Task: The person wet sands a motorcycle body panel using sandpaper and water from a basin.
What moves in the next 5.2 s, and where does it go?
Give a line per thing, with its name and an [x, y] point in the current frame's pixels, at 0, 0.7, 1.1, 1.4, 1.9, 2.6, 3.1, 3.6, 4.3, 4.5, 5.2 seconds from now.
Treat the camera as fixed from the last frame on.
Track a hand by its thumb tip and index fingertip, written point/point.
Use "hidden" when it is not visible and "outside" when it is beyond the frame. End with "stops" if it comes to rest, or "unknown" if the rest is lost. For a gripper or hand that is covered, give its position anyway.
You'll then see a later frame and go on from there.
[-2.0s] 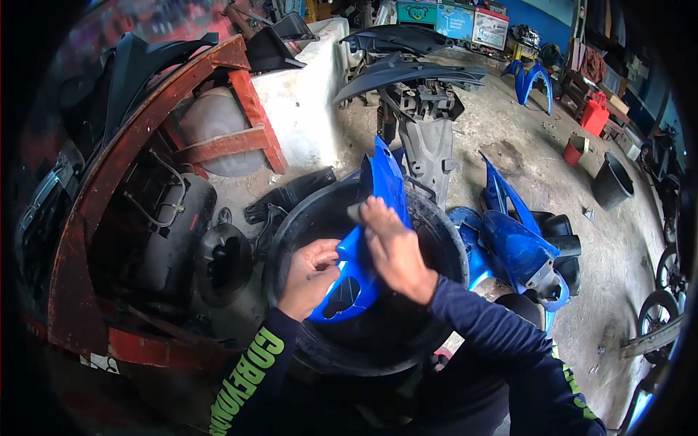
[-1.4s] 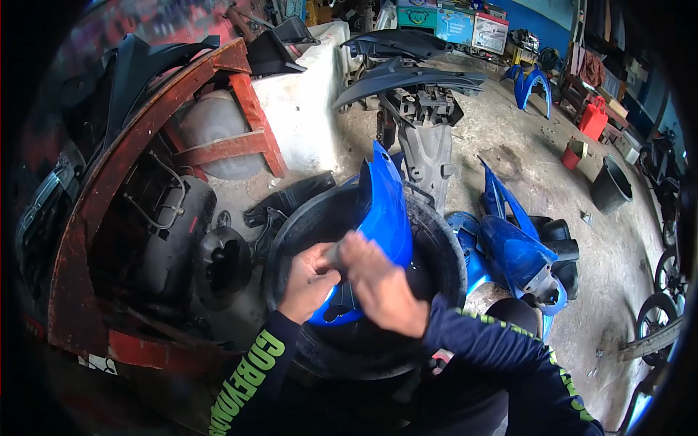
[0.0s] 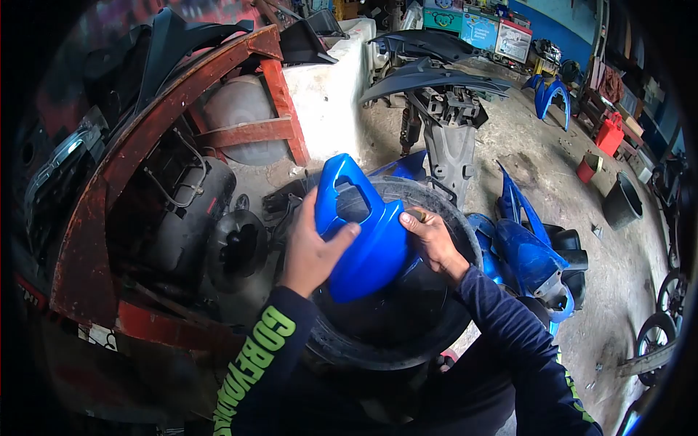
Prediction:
glossy blue body panel with oval cutout: [365, 238] [384, 221] [379, 223] [384, 223] [380, 222] [380, 223] [380, 222] [380, 223] [379, 223] [377, 218] [374, 215]
small gray piece of sandpaper: [416, 216] [411, 211] [408, 209] [419, 205] [414, 209] [411, 212] [411, 208] [418, 205] [412, 206] [394, 225] [391, 219]
left hand: [350, 221]/[321, 181] [383, 261]/[354, 201] [377, 263]/[351, 201] stops
right hand: [401, 213]/[395, 214] [425, 203]/[418, 199] [417, 227]/[404, 204] [423, 226]/[412, 210] [423, 221]/[413, 206] [413, 233]/[406, 215] [413, 227]/[407, 211] [418, 224]/[413, 208] [412, 229]/[407, 211] [404, 238]/[396, 222] [395, 239]/[387, 225]

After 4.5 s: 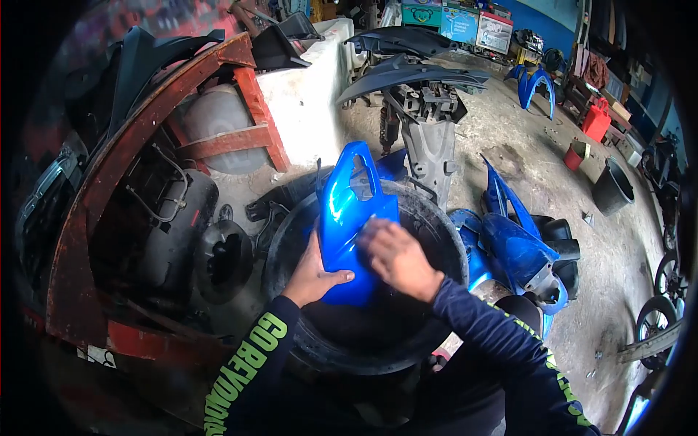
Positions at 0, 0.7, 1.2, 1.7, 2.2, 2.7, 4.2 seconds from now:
glossy blue body panel with oval cutout: [351, 223] [348, 220] [351, 217] [359, 207] stops
small gray piece of sandpaper: [368, 230] [364, 224] [364, 227] [366, 224] [371, 223] [371, 224] [375, 216]
left hand: [353, 273]/[325, 212] [359, 265]/[321, 212] [362, 258]/[323, 207] [372, 255]/[330, 212] [377, 259]/[336, 215] [377, 260]/[332, 216] [370, 265]/[334, 217]

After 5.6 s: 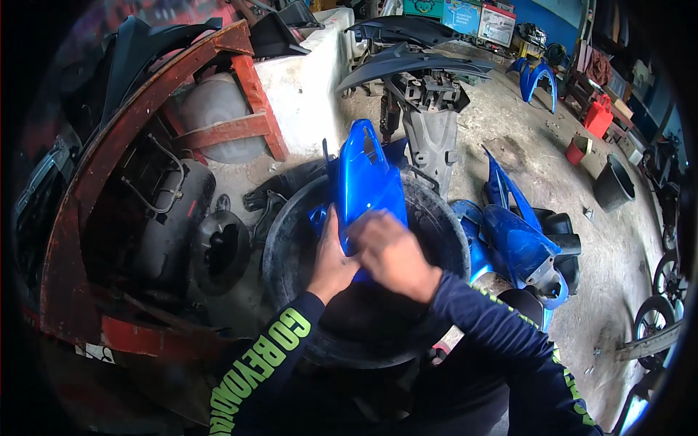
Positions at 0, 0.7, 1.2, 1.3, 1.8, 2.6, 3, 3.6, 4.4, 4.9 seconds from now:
glossy blue body panel with oval cutout: [366, 194] [367, 210] [369, 212] [367, 212] [361, 208] [369, 192] [367, 191] [369, 189] [368, 195] [365, 196]
small gray piece of sandpaper: [351, 231] [389, 198] [408, 187] [394, 200] [379, 209] [356, 233] hidden hidden [380, 204] [379, 204]
left hand: [368, 250]/[332, 202] [361, 257]/[334, 203] [355, 262]/[332, 205] [354, 261]/[331, 205] [355, 258]/[330, 203] [371, 256]/[336, 204] [376, 252]/[342, 202] [377, 251]/[343, 208] stops
right hand: [365, 244]/[357, 232] [393, 219]/[384, 204] [412, 199]/[403, 189] [412, 202]/[400, 192] [399, 214]/[387, 200] [374, 233]/[366, 223] [375, 232]/[367, 221] [371, 238]/[365, 224] [381, 222]/[378, 213] [385, 219]/[379, 209]

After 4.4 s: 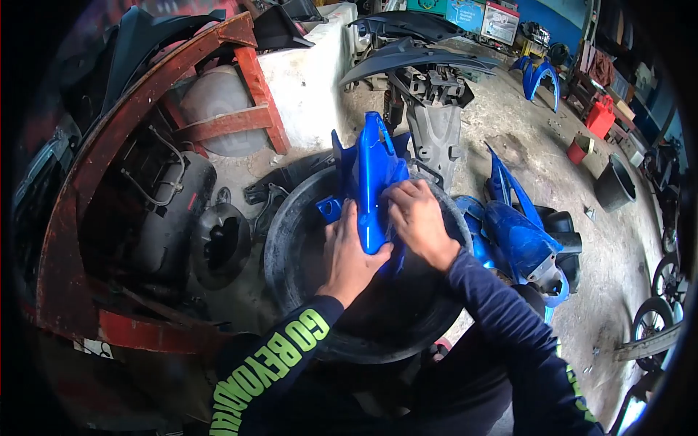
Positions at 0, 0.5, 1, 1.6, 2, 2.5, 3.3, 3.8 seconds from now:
glossy blue body panel with oval cutout: [373, 187] [370, 188] [373, 195] [371, 203] [373, 203] [368, 202] [372, 206] [368, 208]
small gray piece of sandpaper: [386, 196] [385, 196] [388, 195] [405, 178] [415, 177] [393, 184] [418, 176] [411, 180]
left hand: [383, 242]/[351, 199] [381, 245]/[349, 200] [370, 249]/[340, 200] [354, 252]/[327, 203] [350, 250]/[328, 204] [354, 245]/[328, 200] [348, 251]/[328, 204] [342, 256]/[325, 209]
right hand: [387, 215]/[384, 206] [391, 211]/[384, 201] [393, 207]/[387, 193] [404, 198]/[398, 185] [419, 184]/[411, 176] [402, 195]/[396, 187] [419, 185]/[412, 175] [420, 185]/[412, 175]

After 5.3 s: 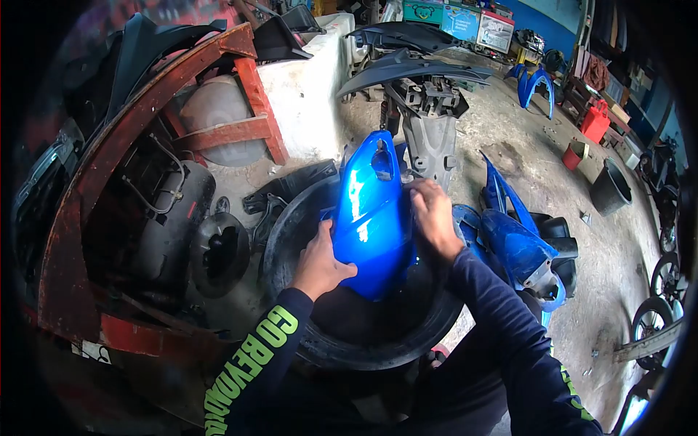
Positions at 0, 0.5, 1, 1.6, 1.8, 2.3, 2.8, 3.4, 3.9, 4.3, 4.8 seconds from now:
glossy blue body panel with oval cutout: [373, 217] [373, 211] [375, 190] [376, 198] [367, 200] [334, 206] [327, 202] [323, 194] [318, 190] [317, 187] [313, 187]
small gray piece of sandpaper: [410, 189] [398, 191] hidden hidden hidden [385, 206] [373, 221] [384, 205] [374, 211] [379, 195] [372, 206]
left hand: [352, 262]/[330, 219] [362, 260]/[336, 217] [379, 251]/[351, 212] [355, 241]/[354, 233] [360, 241]/[361, 235] [375, 244]/[357, 228] [373, 243]/[354, 232] [366, 236]/[350, 228] [364, 236]/[349, 226] stops
right hand: [408, 198]/[404, 191] [397, 204]/[393, 196] [379, 223]/[378, 217] [380, 227]/[374, 219] [392, 218]/[385, 210] [389, 227]/[381, 211] [386, 227]/[375, 215] [390, 225]/[380, 205] [387, 233]/[376, 202] [384, 226]/[375, 193] [381, 234]/[369, 201]

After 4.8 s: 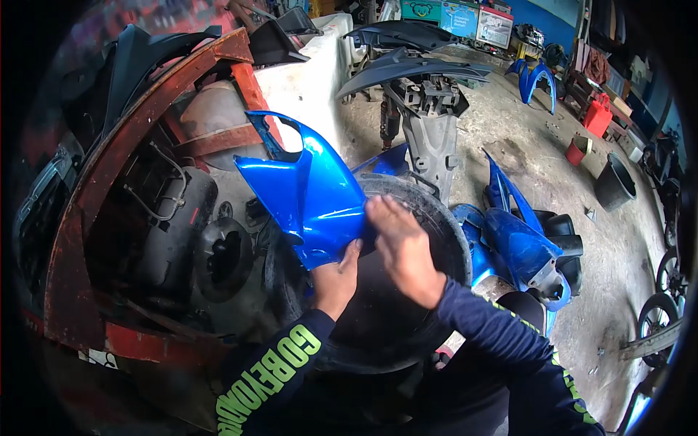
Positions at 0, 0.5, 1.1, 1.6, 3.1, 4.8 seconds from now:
glossy blue body panel with oval cutout: [311, 193] [313, 194] [323, 191] [327, 191] [322, 196] [308, 198]
small gray piece of sandpaper: [370, 211] [361, 217] [350, 227] [353, 224] [374, 215] [351, 222]
left hand: [358, 239]/[347, 232] [359, 244]/[347, 229] [375, 249]/[357, 228] [369, 254]/[353, 232] [374, 246]/[359, 231] [350, 234]/[350, 223]
right hand: [380, 240]/[366, 206] [370, 238]/[358, 209] [362, 243]/[353, 218] [364, 239]/[354, 217] [377, 234]/[367, 213] [363, 238]/[349, 216]

